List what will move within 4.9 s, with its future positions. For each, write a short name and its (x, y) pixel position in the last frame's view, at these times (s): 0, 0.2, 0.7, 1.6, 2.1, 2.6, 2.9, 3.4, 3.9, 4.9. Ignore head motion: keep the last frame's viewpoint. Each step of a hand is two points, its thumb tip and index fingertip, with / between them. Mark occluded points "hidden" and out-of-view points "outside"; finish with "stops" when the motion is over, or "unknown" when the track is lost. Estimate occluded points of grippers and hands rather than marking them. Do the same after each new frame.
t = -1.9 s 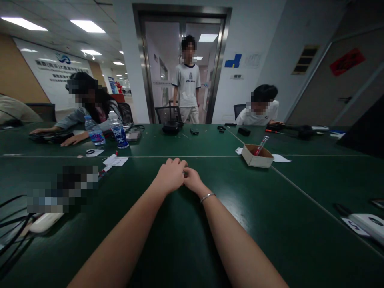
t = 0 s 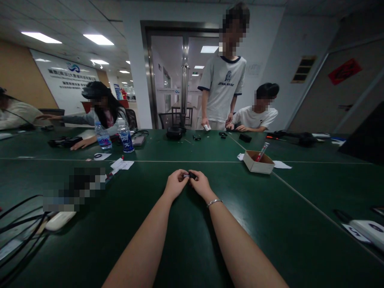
right hand: (191, 179)/(188, 171) (191, 177)/(187, 171) (189, 175)/(188, 170) (187, 177)/(187, 172) (188, 173)/(189, 173) stops

